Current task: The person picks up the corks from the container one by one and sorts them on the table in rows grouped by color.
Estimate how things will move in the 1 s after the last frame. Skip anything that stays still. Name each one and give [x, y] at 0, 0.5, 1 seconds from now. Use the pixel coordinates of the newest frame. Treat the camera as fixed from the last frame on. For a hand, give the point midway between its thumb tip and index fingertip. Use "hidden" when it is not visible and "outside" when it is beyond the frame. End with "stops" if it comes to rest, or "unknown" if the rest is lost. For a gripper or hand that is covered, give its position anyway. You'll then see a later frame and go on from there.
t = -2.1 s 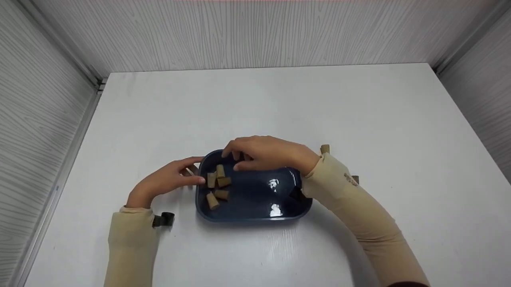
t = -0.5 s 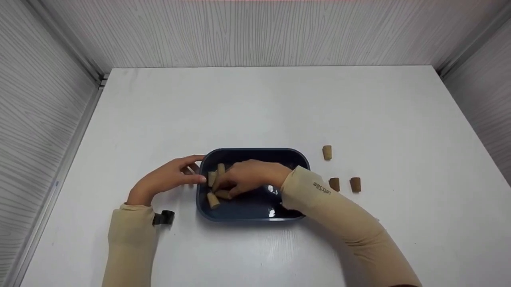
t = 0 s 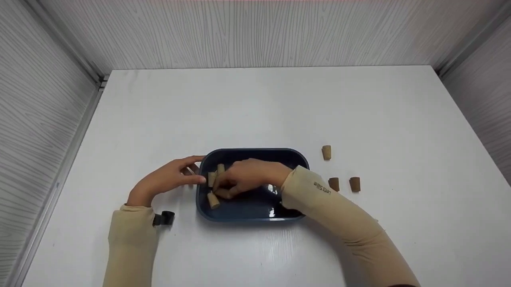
dark brown cork: [224, 194] [225, 180] [253, 170]
right hand: [218, 190] [220, 177] [250, 168]

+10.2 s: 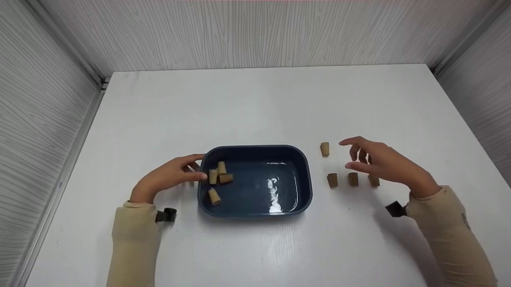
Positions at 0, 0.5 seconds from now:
right hand: [339, 153] [315, 150]

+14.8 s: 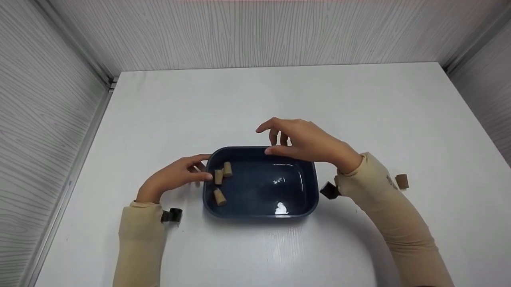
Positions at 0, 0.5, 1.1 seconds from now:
right hand: [259, 139] [239, 142] [220, 158]

